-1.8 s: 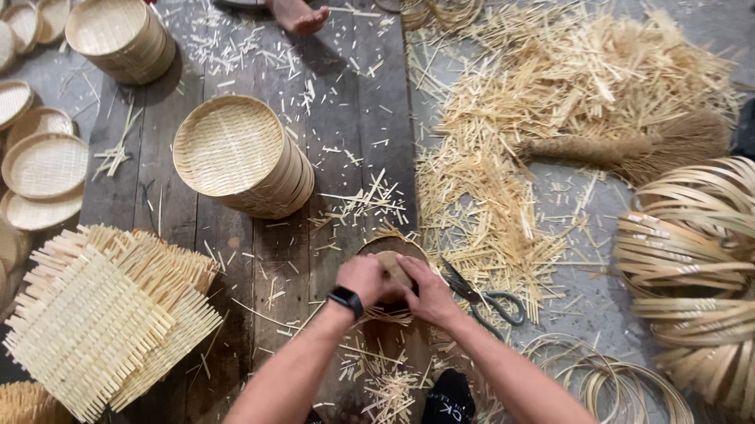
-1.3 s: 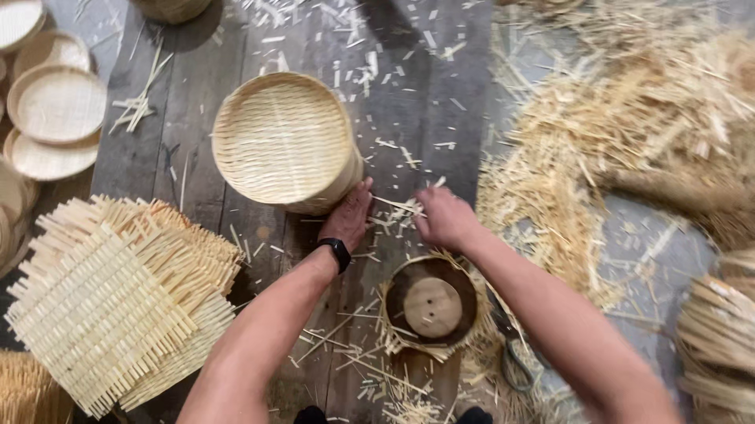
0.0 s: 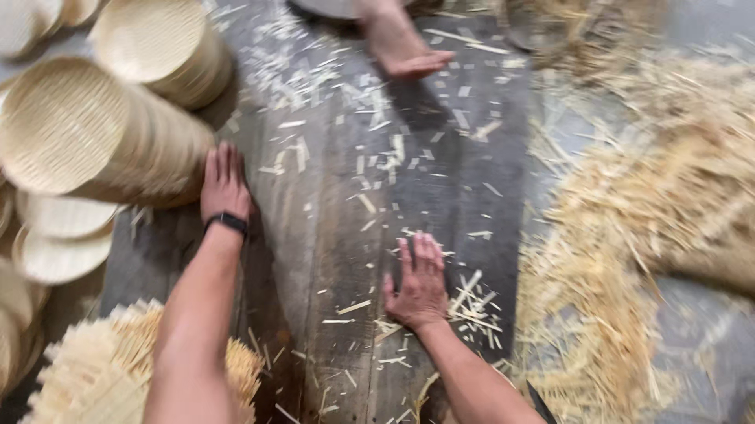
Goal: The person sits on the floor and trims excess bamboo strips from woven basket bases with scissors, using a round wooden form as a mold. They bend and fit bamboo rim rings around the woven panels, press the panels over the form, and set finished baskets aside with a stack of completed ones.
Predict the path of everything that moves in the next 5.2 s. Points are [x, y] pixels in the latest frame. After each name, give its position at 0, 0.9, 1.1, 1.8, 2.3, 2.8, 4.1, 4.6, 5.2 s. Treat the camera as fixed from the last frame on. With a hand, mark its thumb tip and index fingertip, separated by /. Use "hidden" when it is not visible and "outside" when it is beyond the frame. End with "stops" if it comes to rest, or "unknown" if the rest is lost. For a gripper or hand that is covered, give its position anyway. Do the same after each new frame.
tall stack of woven bamboo baskets: [100, 133] [157, 159] stops
large metal scissors: outside outside outside outside [544, 423] outside [545, 421] outside [536, 422]
round wooden form: [448, 403] [469, 375] [465, 366] [470, 407] [478, 423] outside outside outside outside
round woven bamboo basket: [456, 397] [464, 374] [461, 365] [466, 402] [473, 416] [468, 420] outside stops
left hand: [243, 186]/[238, 148] [434, 351]/[420, 300] [444, 348]/[422, 301] [451, 378]/[429, 322] [470, 399]/[452, 344] [454, 412]/[461, 355] outside/[472, 370] [469, 420]/[460, 364] outside/[474, 379]
right hand: [389, 277]/[408, 237] [607, 389]/[612, 376] [586, 412]/[588, 392] outside/[526, 411] [522, 380]/[547, 384] [536, 379]/[546, 376] [528, 376]/[543, 373] [512, 383]/[541, 373] [521, 370]/[529, 371]

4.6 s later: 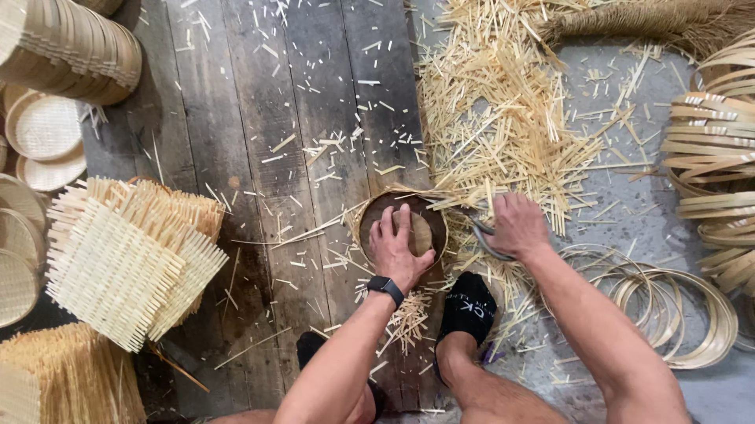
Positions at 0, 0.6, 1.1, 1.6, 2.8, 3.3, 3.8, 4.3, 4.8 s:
large metal scissors: [474, 218] [474, 220] [475, 216] [479, 217] [484, 214] [483, 210] [535, 247] [525, 190] [524, 187]
round wooden form: [403, 233] [405, 238] [408, 237] [408, 239] [405, 245] [405, 246] [406, 247] [404, 252] [413, 254]
round woven bamboo basket: [402, 234] [405, 239] [408, 239] [408, 241] [405, 246] [405, 247] [405, 248] [404, 252] [413, 254]
left hand: [433, 256]/[411, 205] [412, 272]/[430, 218] [425, 267]/[427, 218] [415, 274]/[436, 239] [410, 275]/[432, 238] [410, 278]/[431, 240] [411, 278]/[430, 242] [397, 211]/[388, 205] [415, 204]/[409, 206]
right hand: [480, 228]/[505, 211] [487, 215]/[495, 214] [504, 221]/[506, 218] [502, 224]/[507, 216] [492, 223]/[517, 230] [495, 230]/[513, 230] [510, 261]/[522, 255] [509, 220]/[529, 216] [447, 240]/[451, 239]

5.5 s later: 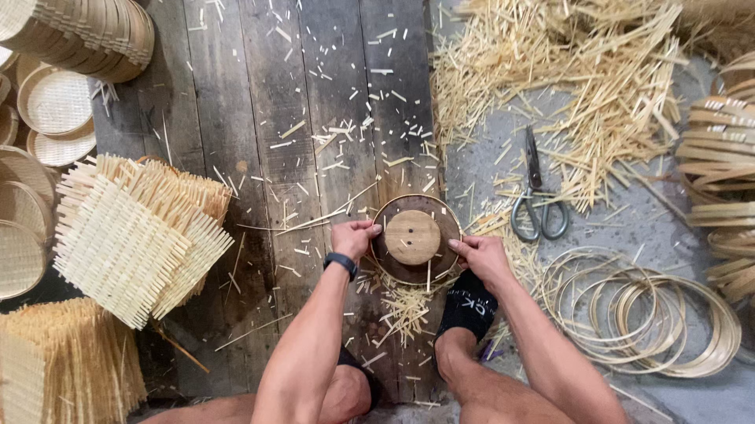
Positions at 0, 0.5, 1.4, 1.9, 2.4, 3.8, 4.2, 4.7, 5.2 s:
round wooden form: [414, 239] [413, 229] [480, 232] [409, 218] [399, 202] hidden hidden hidden hidden
round woven bamboo basket: [414, 240] [413, 231] [369, 198] hidden hidden hidden hidden hidden hidden
square woven bamboo panel: [123, 250] [123, 250] [123, 250] [123, 250] [114, 222] [390, 219] [390, 220] [384, 221] [382, 226]
left hand: [379, 223]/[372, 219] [388, 247]/[392, 247] [344, 208]/[344, 209] [367, 202]/[376, 199] [204, 233]/[133, 200] [355, 221]/[344, 212] [371, 229]/[367, 211] [380, 277]/[396, 239] [372, 278]/[392, 243]
right hand: [451, 241]/[452, 249] [445, 251]/[443, 257] [507, 238]/[483, 230] [455, 202]/[428, 203] [428, 202]/[421, 212] [429, 219]/[439, 204] [430, 215]/[444, 199] [462, 236]/[475, 228] [554, 299]/[553, 296]

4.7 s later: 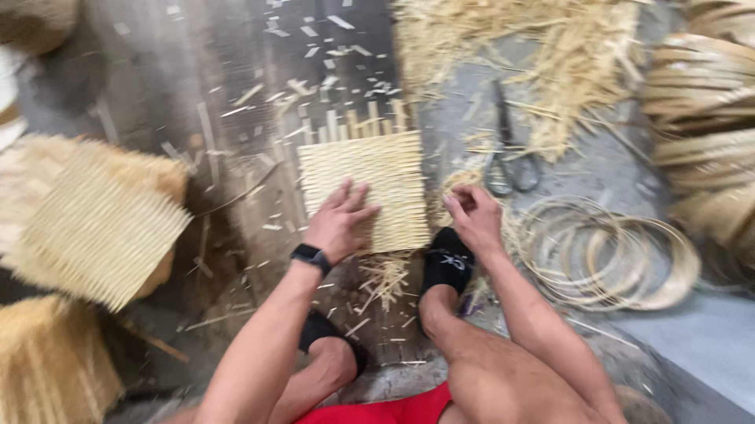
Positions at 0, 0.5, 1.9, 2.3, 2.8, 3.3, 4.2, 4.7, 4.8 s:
square woven bamboo panel: [363, 188] [362, 193] [364, 185] [364, 185] [364, 185] [364, 185] [364, 185] [377, 174] [381, 175]
thin bamboo rim ring: hidden [575, 250] [397, 211] [396, 209] [378, 177] [372, 181] [379, 181] [389, 186] [391, 189]
left hand: [365, 246]/[378, 206] [357, 249]/[374, 211] [320, 165]/[341, 181] [311, 161]/[324, 182] [327, 175]/[322, 172] [330, 181]/[321, 176] [337, 181]/[329, 176] [379, 147]/[375, 129] [374, 149]/[373, 137]
right hand: [445, 198]/[457, 189] [537, 253]/[537, 250] [452, 147]/[447, 172] [468, 153]/[446, 171] [417, 152]/[419, 147] [415, 161]/[418, 156] [419, 160]/[424, 151] [368, 246]/[354, 193] [372, 243]/[359, 201]

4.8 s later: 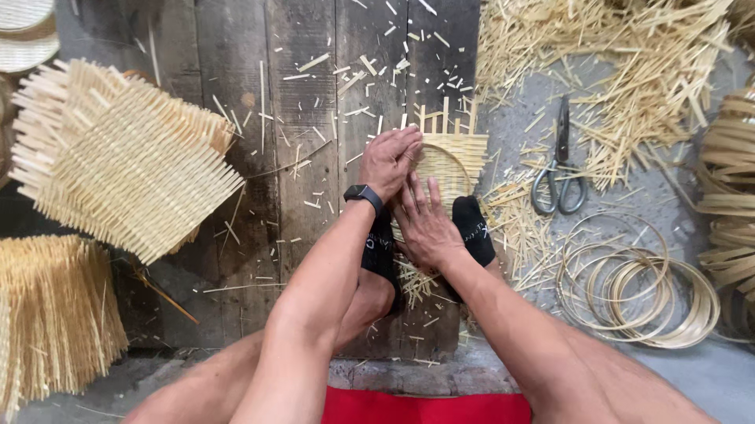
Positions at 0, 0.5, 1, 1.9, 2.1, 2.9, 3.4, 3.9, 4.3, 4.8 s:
large metal scissors: [560, 165] [560, 165] [560, 165] [560, 165] [559, 168] [512, 217] [504, 198] [487, 193] stops
round wooden form: hidden hidden hidden [426, 161] [410, 180] [424, 199] [425, 201] [427, 206] [430, 212] [426, 207]
square woven bamboo panel: [434, 172] [435, 180] [424, 189] [447, 180] [423, 189] [440, 200] [440, 205] [443, 213] [445, 217] [440, 209]
thin bamboo rim ring: [428, 186] [431, 195] [421, 203] hidden hidden hidden hidden hidden hidden hidden
left hand: [422, 143]/[422, 130] [419, 155]/[418, 142] [416, 149]/[412, 149] [412, 188]/[427, 175] [411, 224]/[411, 211] [439, 242]/[444, 176] [443, 228]/[432, 176] [432, 246]/[455, 194] [421, 249]/[457, 204] [441, 231]/[425, 180]
right hand: [397, 236]/[392, 192] [396, 237]/[389, 197] [425, 155]/[426, 149] [605, 192]/[606, 192] [538, 195]/[552, 186] [507, 232]/[529, 217] [508, 204]/[525, 198] [498, 205]/[518, 195] [494, 209]/[518, 194] [491, 206]/[516, 193]

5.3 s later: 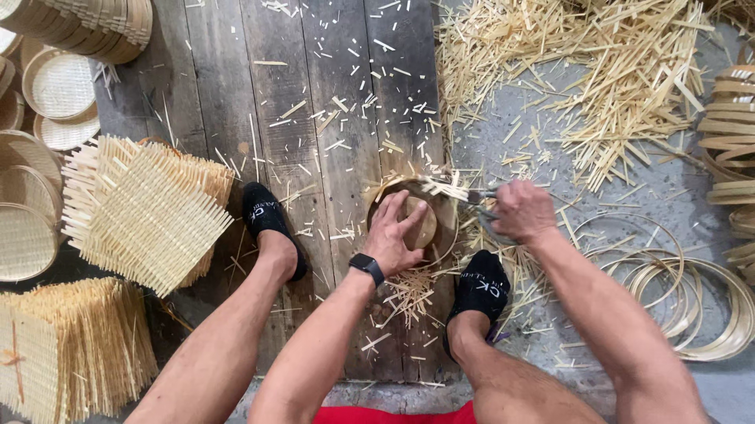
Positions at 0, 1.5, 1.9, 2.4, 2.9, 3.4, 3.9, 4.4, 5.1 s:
large metal scissors: [477, 198] [479, 195] [481, 196] [466, 194] [462, 197] [549, 171] stops
round wooden form: [413, 221] [407, 218] [409, 221] [411, 222] [409, 227] [414, 234] [416, 242] [413, 238] [417, 221]
square woven bamboo panel: [413, 220] [407, 216] [409, 221] [411, 222] [409, 227] [414, 234] [416, 242] [413, 238] [417, 221]
thin bamboo rim ring: hidden hidden [409, 221] [411, 222] [409, 227] [414, 233] [416, 241] [413, 237] [417, 221]
left hand: [419, 252]/[425, 204] [434, 239]/[411, 190] [425, 250]/[426, 199] [435, 252]/[429, 198] [412, 269]/[435, 220] [409, 198]/[391, 177] [417, 191]/[409, 191] [379, 226]/[371, 221] [398, 245]/[401, 243]
right hand: [491, 208]/[511, 200] [504, 211]/[509, 195] [507, 203]/[508, 195] [505, 199]/[502, 189] [494, 195]/[502, 198] [523, 206]/[545, 192] [448, 221]/[454, 221] [452, 239]/[452, 236] [447, 242]/[446, 249]

